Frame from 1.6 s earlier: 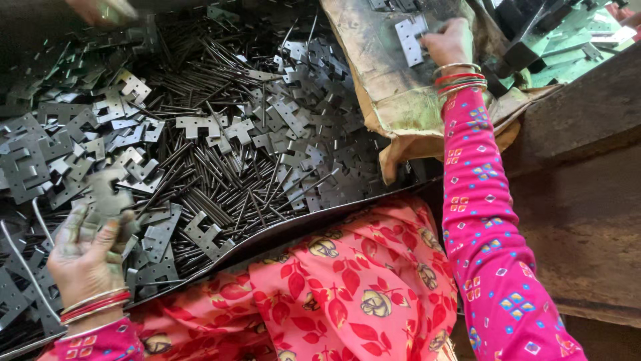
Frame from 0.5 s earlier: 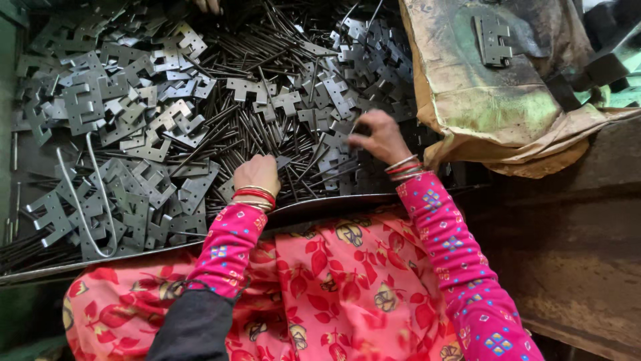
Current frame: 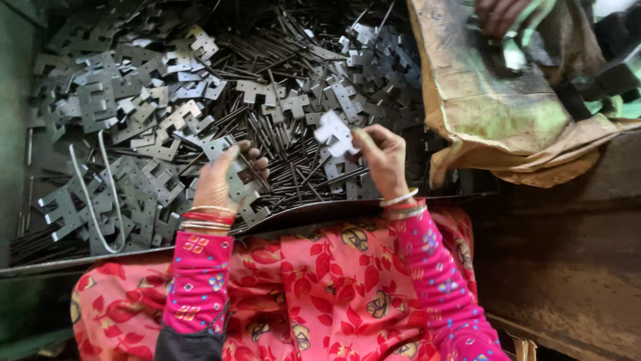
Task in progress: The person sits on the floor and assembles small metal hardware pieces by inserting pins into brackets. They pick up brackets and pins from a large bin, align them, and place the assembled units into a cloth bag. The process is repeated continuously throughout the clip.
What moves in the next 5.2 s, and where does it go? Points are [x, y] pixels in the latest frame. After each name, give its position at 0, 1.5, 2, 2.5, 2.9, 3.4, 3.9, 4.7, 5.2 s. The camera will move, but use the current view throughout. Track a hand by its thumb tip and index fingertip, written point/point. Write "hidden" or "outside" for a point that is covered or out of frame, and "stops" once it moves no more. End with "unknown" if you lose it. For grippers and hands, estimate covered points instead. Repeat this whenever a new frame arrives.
notched steel hinge leaf: [230, 172] [489, 57] [502, 52] [502, 52] [502, 52] hidden hidden hidden hidden
notched steel hinge leaf: [335, 133] [489, 57] [502, 52] [502, 52] [502, 52] hidden hidden hidden hidden
steel hinge pin: [251, 168] hidden [503, 44] hidden hidden hidden hidden hidden hidden
notched steel hinge leaf: hidden [224, 172] [268, 183] [137, 186] [189, 173] [238, 161] [242, 177] [254, 185] [294, 161]
notched steel hinge leaf: hidden hidden hidden hidden hidden [360, 147] [347, 153] [255, 181] [294, 161]
steel hinge pin: hidden hidden hidden hidden hidden [251, 149] [249, 167] [253, 163] [289, 150]
left hand: [233, 153]/[245, 149] [214, 160]/[221, 159] [274, 195]/[268, 170] [113, 162]/[136, 171] [317, 170]/[303, 165] [255, 158]/[263, 157] [251, 161]/[264, 164] [232, 157]/[258, 151] [213, 183]/[195, 181]
right hand: [356, 130]/[354, 133] [484, 45]/[485, 44] [441, 84]/[451, 81] [346, 133]/[352, 121] [343, 126]/[353, 128] [381, 146]/[382, 130] [353, 147]/[369, 144] [283, 167]/[284, 158] [305, 167]/[303, 163]

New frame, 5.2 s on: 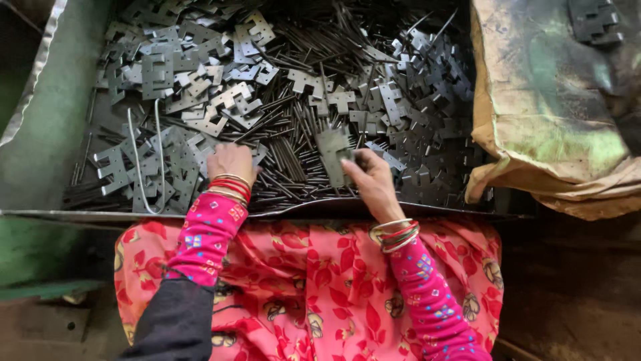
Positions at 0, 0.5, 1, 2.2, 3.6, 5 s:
notched steel hinge leaf: [335, 155] [357, 148] [563, 77] hidden hidden hidden
notched steel hinge leaf: [335, 155] [357, 148] [563, 77] hidden hidden hidden
steel hinge pin: [334, 143] [369, 136] hidden hidden hidden hidden
notched steel hinge leaf: [255, 155] [258, 149] [234, 131] [321, 158] [354, 131] hidden
notched steel hinge leaf: hidden hidden [397, 158] [390, 141] [355, 131] hidden
notched steel hinge leaf: hidden [289, 177] [289, 177] hidden [293, 172] [267, 123]
left hand: [253, 164]/[237, 160] [247, 138]/[252, 134] [223, 123]/[234, 120] [325, 171]/[323, 164] [289, 191]/[290, 167] [278, 133]/[269, 130]
right hand: [344, 163]/[343, 160] [371, 155]/[374, 150] [590, 75]/[611, 78] [394, 154]/[400, 151] [368, 148]/[369, 140] [365, 164]/[373, 155]

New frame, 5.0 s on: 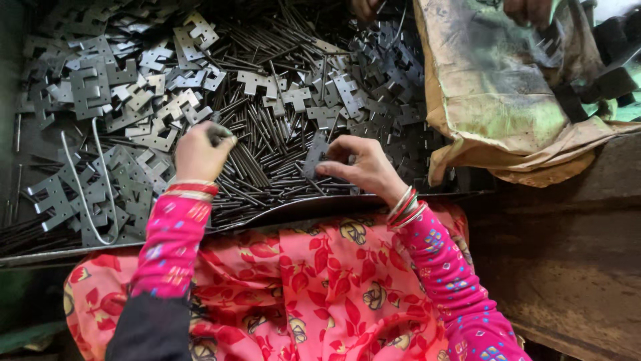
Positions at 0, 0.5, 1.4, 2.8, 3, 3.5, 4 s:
notched steel hinge leaf: [218, 132] [207, 123] [274, 175] [496, 56] [496, 56] [496, 56] hidden
notched steel hinge leaf: [317, 154] [317, 156] [276, 173] [496, 56] [496, 56] [496, 56] hidden
steel hinge pin: hidden [233, 133] [284, 153] [485, 56] [485, 56] [485, 56] hidden
notched steel hinge leaf: hidden hidden hidden [188, 173] [201, 182] [303, 156] [215, 159]
notched steel hinge leaf: hidden hidden hidden hidden hidden [339, 147] [324, 157]
left hand: [232, 140]/[223, 139] [228, 131]/[228, 127] [256, 141]/[291, 153] [164, 160]/[180, 170] [191, 163]/[207, 171] [293, 168]/[291, 161] [213, 141]/[222, 141]
right hand: [325, 162]/[333, 152] [328, 147]/[314, 138] [287, 176]/[280, 170] [377, 142]/[385, 133] [363, 153]/[358, 139] [353, 157]/[348, 145] [326, 162]/[332, 144]

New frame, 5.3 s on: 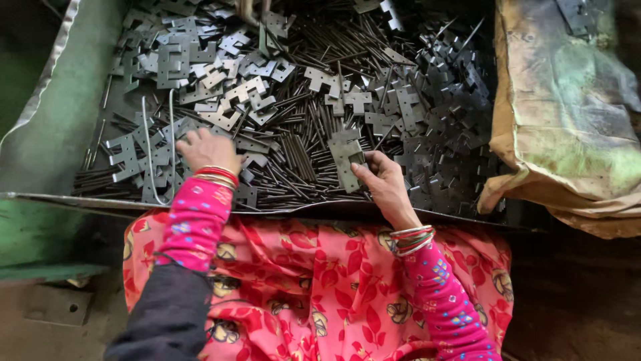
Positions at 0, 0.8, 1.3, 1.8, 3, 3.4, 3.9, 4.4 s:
notched steel hinge leaf: [348, 160] [583, 58] [589, 76] hidden hidden hidden hidden hidden
notched steel hinge leaf: [348, 160] [583, 58] [589, 76] hidden hidden hidden hidden hidden
notched steel hinge leaf: hidden [277, 142] [263, 152] [365, 173] [321, 164] [357, 160] [374, 158] [600, 76]
notched steel hinge leaf: hidden [407, 179] [390, 171] [417, 143] [324, 163] [360, 159] [393, 158] [612, 76]
notched steel hinge leaf: hidden hidden hidden hidden hidden hidden [276, 125] [212, 140]
left hand: [248, 157]/[218, 148] [239, 119]/[265, 127] [254, 149]/[267, 134] [355, 177]/[363, 169] [314, 140]/[338, 142] [254, 141]/[256, 135] [277, 122]/[269, 124] [196, 107]/[215, 111]
right hand: [357, 168]/[356, 161] [592, 59]/[612, 62] [380, 178]/[393, 158] [412, 141]/[419, 136] [331, 175]/[332, 160] [363, 167]/[363, 159] [378, 164]/[380, 156] [627, 72]/outside

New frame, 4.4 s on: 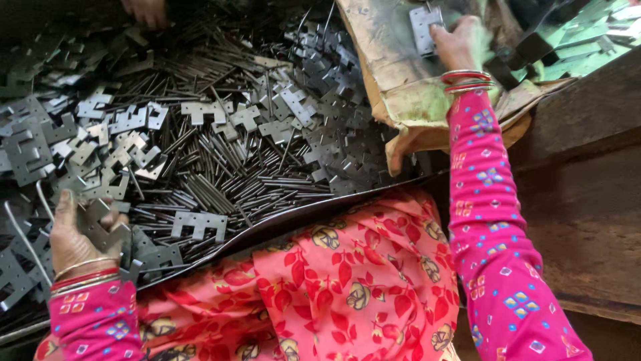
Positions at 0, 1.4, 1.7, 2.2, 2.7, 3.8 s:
notched steel hinge leaf: [100, 226] [252, 214] [242, 217] [236, 205] [353, 57] [416, 45]
notched steel hinge leaf: hidden [240, 189] [225, 190] [222, 191] [353, 57] [411, 38]
notched steel hinge leaf: [199, 226] [199, 226] [199, 226] [199, 226] [206, 227] [149, 194]
left hand: [58, 203]/[85, 197] [224, 183]/[250, 184] [196, 180]/[238, 176] [219, 189]/[220, 171] [191, 228]/[195, 205] [175, 198]/[174, 197]
right hand: [441, 20]/[458, 20] [242, 168]/[240, 146] [244, 175]/[248, 150] [247, 195]/[240, 190] [371, 53]/[374, 44] [301, 155]/[307, 153]

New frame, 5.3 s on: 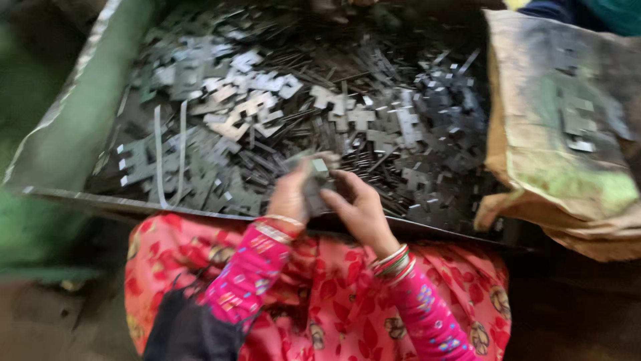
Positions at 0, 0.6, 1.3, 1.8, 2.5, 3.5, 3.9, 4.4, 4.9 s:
notched steel hinge leaf: [316, 180] [351, 166] [607, 102] hidden hidden hidden hidden hidden hidden
notched steel hinge leaf: [316, 180] [350, 166] [607, 102] hidden hidden hidden hidden hidden hidden
notched steel hinge leaf: hidden hidden [217, 153] [259, 193] [203, 127] [306, 190] [308, 154] [300, 152] [285, 146]
notched steel hinge leaf: hidden hidden hidden hidden hidden [400, 173] [409, 176] [413, 148] [372, 147]
left hand: [304, 157]/[327, 157] [227, 178]/[205, 171] [212, 138]/[218, 145] [256, 169]/[267, 175] [224, 155]/[227, 167] [298, 185]/[301, 181] [306, 167]/[302, 161] [303, 172]/[301, 165] [293, 137]/[304, 142]
right hand: [327, 192]/[330, 176] [353, 175]/[358, 165] [539, 121]/[560, 122] [415, 195]/[428, 184] [416, 162]/[426, 162] [406, 177]/[415, 177] [415, 180]/[420, 176] [428, 159]/[424, 158] [388, 158]/[382, 156]

